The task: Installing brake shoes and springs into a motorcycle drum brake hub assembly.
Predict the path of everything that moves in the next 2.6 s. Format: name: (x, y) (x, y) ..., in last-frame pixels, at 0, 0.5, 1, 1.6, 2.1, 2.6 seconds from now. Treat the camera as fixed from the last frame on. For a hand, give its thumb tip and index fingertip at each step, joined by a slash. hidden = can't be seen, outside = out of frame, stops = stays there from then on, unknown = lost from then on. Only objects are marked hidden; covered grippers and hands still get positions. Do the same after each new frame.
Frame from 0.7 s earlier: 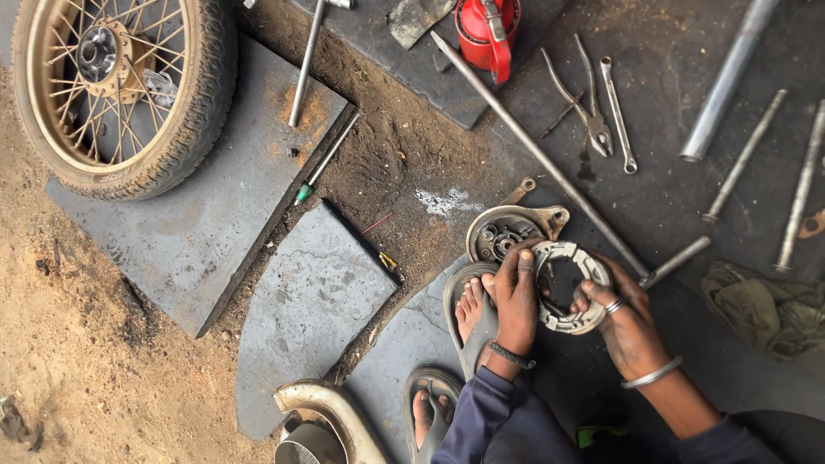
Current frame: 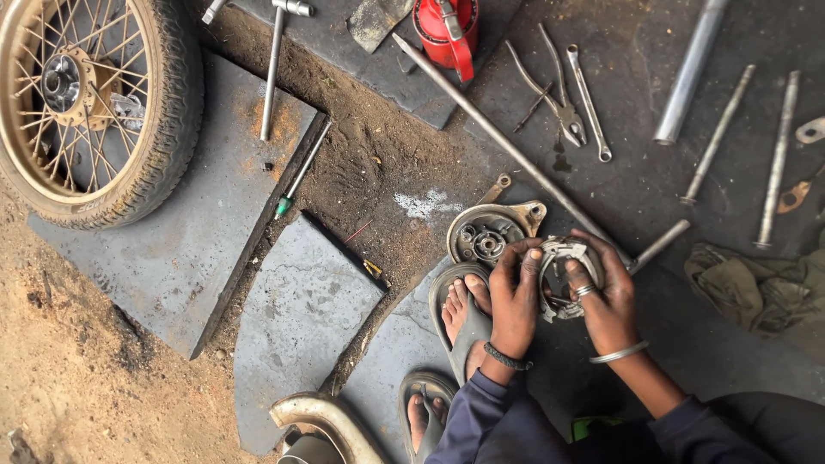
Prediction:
pair of curved brake shoes with springs: (565, 277) (559, 263) (554, 258) (551, 259) (553, 308) (561, 322)
left hand: (538, 253)/(544, 245) (518, 257)/(526, 257) (540, 275)/(516, 248) (512, 268)/(501, 243) (521, 276)/(522, 259) (544, 322)/(559, 302)
right hand: (569, 266)/(573, 236) (576, 253)/(591, 223) (578, 262)/(576, 231) (567, 277)/(578, 242) (560, 308)/(543, 305) (536, 323)/(521, 293)

